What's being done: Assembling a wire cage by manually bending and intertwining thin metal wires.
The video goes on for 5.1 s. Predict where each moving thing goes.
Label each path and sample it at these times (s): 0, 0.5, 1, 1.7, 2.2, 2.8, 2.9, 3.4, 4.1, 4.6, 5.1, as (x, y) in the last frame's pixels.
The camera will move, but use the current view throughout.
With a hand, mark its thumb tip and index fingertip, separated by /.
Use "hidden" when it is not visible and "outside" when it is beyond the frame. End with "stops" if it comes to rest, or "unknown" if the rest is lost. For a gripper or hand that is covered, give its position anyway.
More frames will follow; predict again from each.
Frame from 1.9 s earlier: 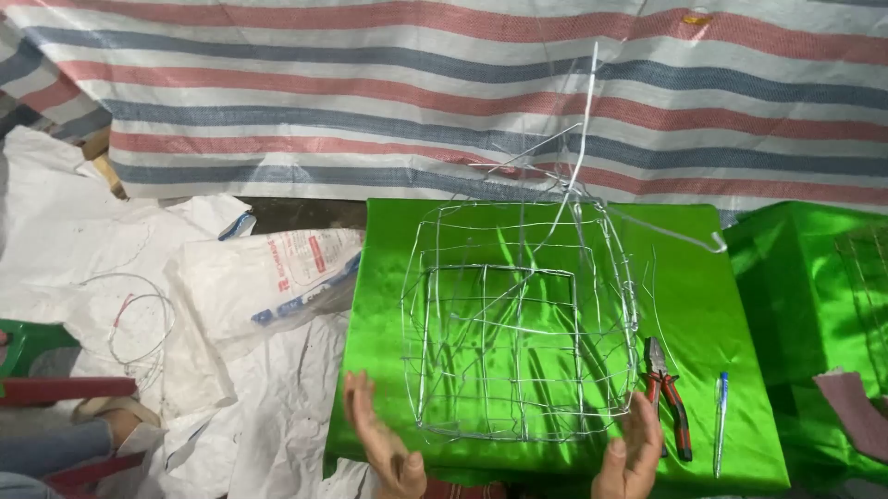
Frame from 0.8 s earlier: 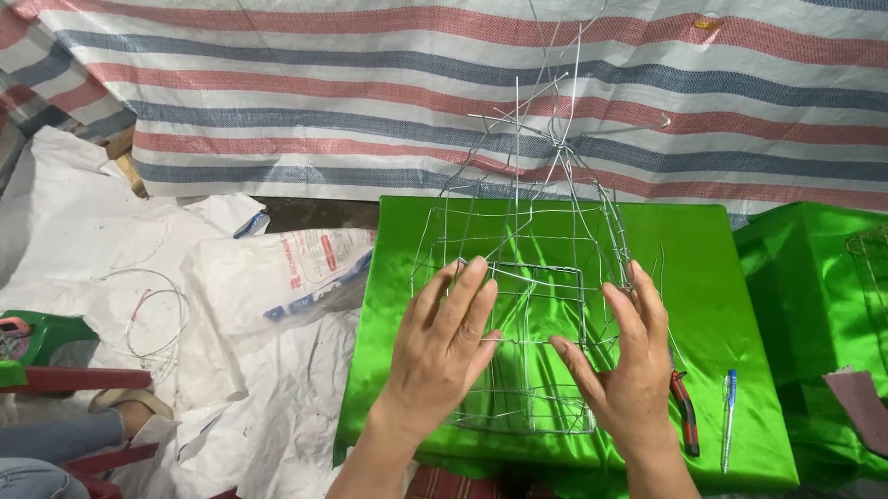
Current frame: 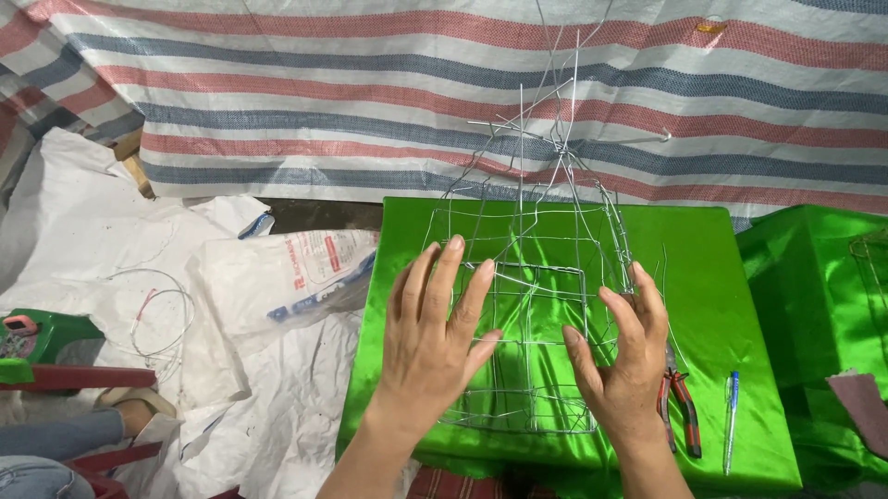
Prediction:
left hand: (502, 331)/(485, 266) (502, 328)/(496, 276) (502, 326)/(485, 284) (494, 333)/(484, 309) (488, 334)/(481, 317) stops
right hand: (570, 327)/(609, 290) (573, 326)/(605, 289) (574, 325)/(605, 291) (574, 333)/(606, 307) (570, 338)/(602, 317) (607, 353)/(638, 306) (596, 356)/(628, 304) (604, 349)/(630, 307) (623, 372)/(641, 313) (592, 358)/(603, 311) (593, 358)/(601, 318)

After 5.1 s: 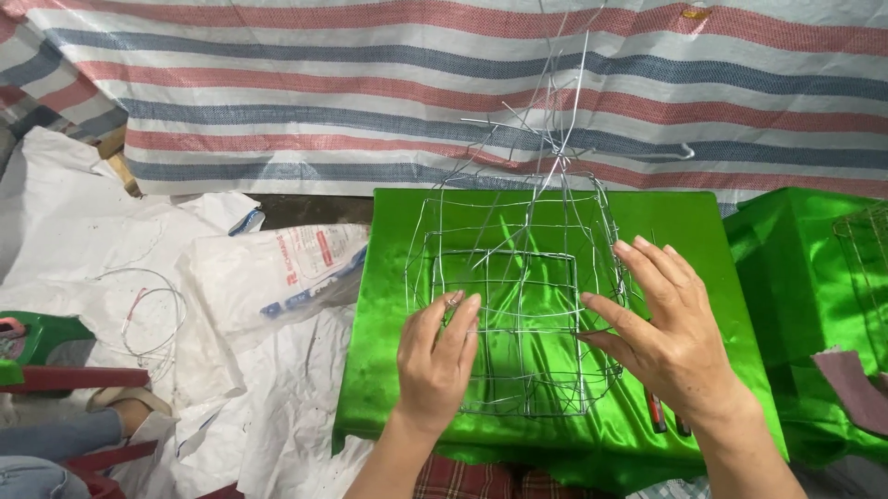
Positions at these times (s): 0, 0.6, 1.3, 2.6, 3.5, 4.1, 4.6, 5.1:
silver wire cage frame: (516, 280) (506, 299) (497, 302) (485, 304) (483, 305) (482, 306) (487, 304) (488, 300)
left hand: (473, 317)/(470, 299) (501, 363)/(494, 343) (537, 378)/(520, 360) (494, 384)/(496, 365) (493, 400)/(462, 339) (470, 362)/(474, 340) (470, 359)/(477, 335) (472, 372)/(441, 302)
right hand: (581, 337)/(588, 296) (598, 325)/(599, 287) (599, 302)/(592, 271) (587, 300)/(577, 280) (596, 298)/(581, 276) stops

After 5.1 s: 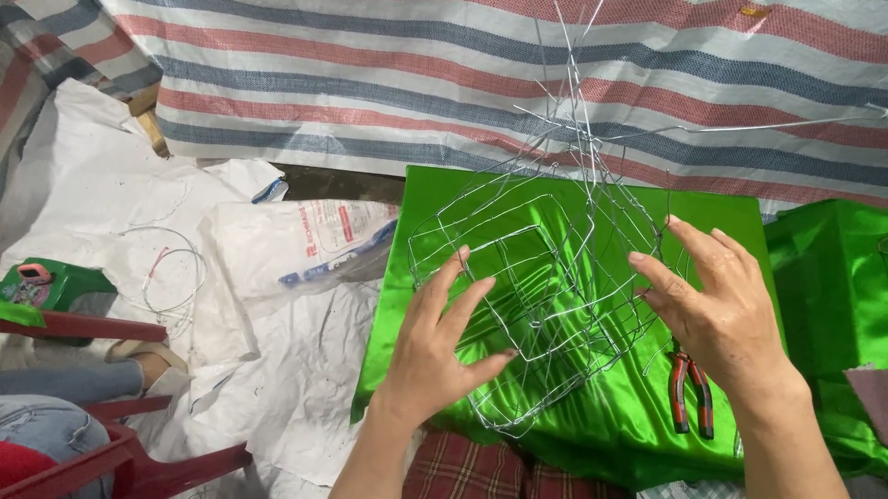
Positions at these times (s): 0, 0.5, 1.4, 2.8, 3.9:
silver wire cage frame: (536, 281) (538, 283) (533, 283) (556, 287) (542, 282)
left hand: (515, 352)/(491, 279) (498, 330)/(488, 283) (531, 365)/(449, 262) (531, 332)/(483, 262) (527, 332)/(469, 262)
right hand: (644, 289)/(637, 259) (643, 300)/(643, 261) (647, 299)/(640, 263) (615, 324)/(625, 299) (553, 316)/(558, 308)

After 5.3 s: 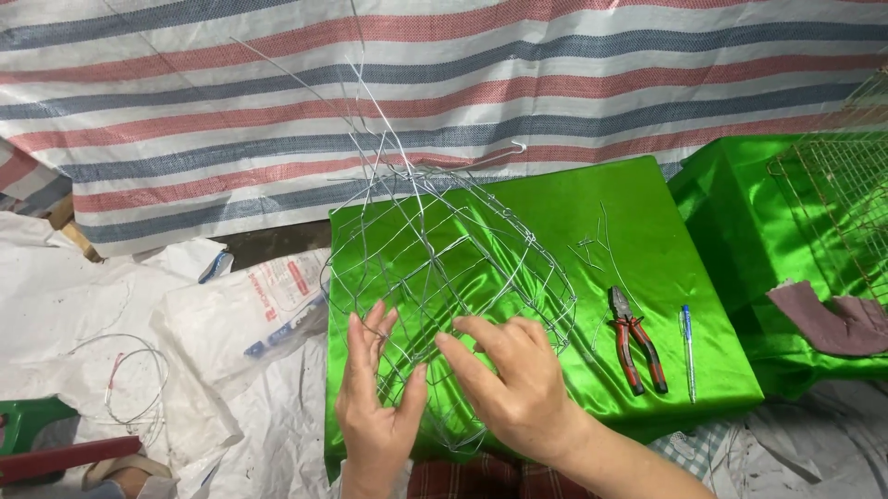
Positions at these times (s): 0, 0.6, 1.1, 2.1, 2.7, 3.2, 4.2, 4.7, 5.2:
silver wire cage frame: (447, 298) (439, 304) (429, 308) (429, 309) (428, 310) (425, 311) (426, 312) (434, 307) (439, 307)
left hand: (420, 367)/(354, 320) (420, 367)/(362, 323) (420, 370)/(412, 360) (422, 370)/(421, 362) (415, 371)/(411, 359) (431, 370)/(387, 336) (426, 364)/(415, 336) (429, 367)/(426, 339) (438, 340)/(413, 319)
right hand: (459, 344)/(447, 334) (455, 346)/(447, 330) (453, 332)/(438, 325) (462, 322)/(436, 325) (452, 342)/(449, 335) (452, 343)/(450, 331) (451, 339)/(451, 330) (450, 342)/(449, 332) (457, 342)/(456, 338)

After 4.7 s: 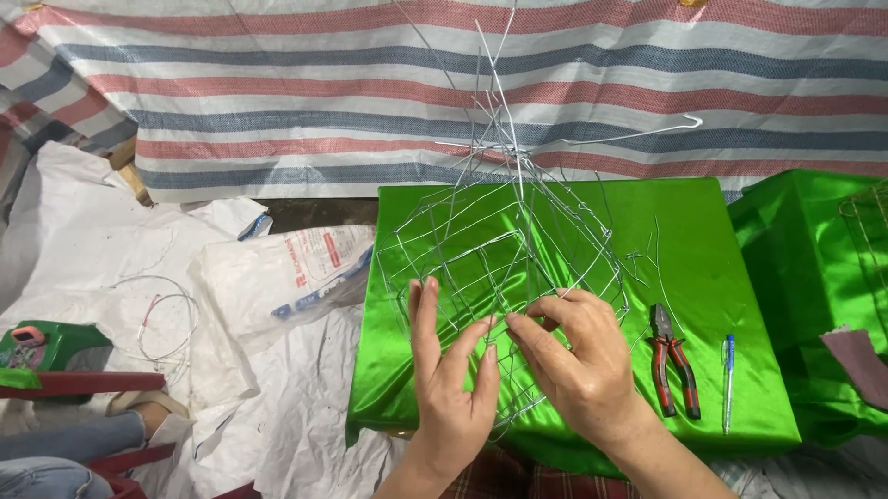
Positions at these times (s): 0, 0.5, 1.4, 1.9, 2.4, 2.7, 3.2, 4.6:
silver wire cage frame: (502, 288) (507, 289) (507, 289) (525, 283) (514, 284) (507, 285) (500, 285) (508, 280)
left hand: (490, 345)/(491, 318) (518, 317)/(498, 292) (483, 274)/(487, 252) (502, 293)/(512, 267) (499, 295)/(504, 265) (501, 295)/(502, 263) (476, 350)/(467, 321) (480, 327)/(458, 298)
right hand: (512, 325)/(515, 315) (521, 326)/(521, 322) (515, 326)/(515, 327) (521, 331)/(518, 326) (556, 324)/(560, 309) (600, 309)/(608, 291) (594, 312)/(600, 291) (528, 350)/(529, 327)

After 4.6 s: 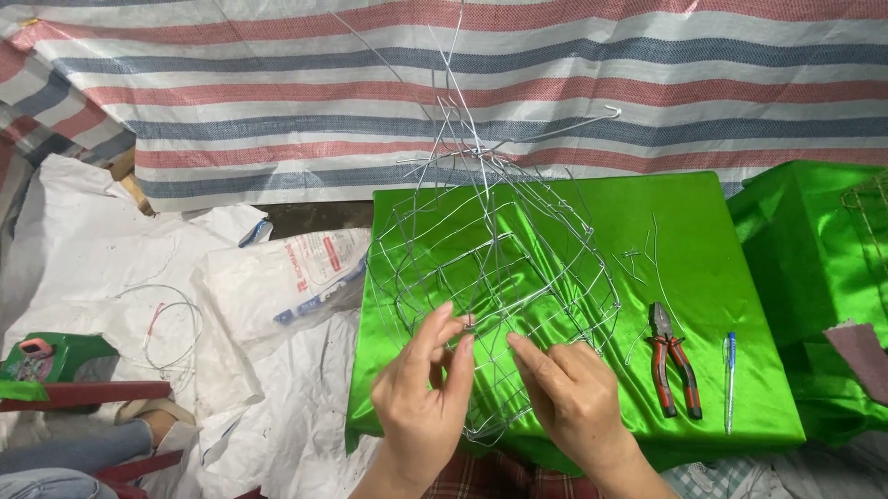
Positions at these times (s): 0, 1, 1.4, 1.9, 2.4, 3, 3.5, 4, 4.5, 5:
left hand: (465, 337)/(440, 310) (523, 348)/(495, 310) (534, 348)/(491, 295) (529, 343)/(503, 298) (511, 346)/(509, 319) (508, 354)/(507, 316) (505, 351)/(510, 319) (505, 352)/(514, 320) (481, 374)/(464, 342) (483, 360)/(474, 341)
right hand: (519, 357)/(518, 335) (593, 308)/(612, 263) (595, 290)/(590, 241) (589, 300)/(579, 253) (584, 308)/(579, 267) (602, 289)/(583, 258) (599, 288)/(585, 270) (598, 286)/(585, 268) (592, 300)/(588, 264) (593, 308)/(588, 266)

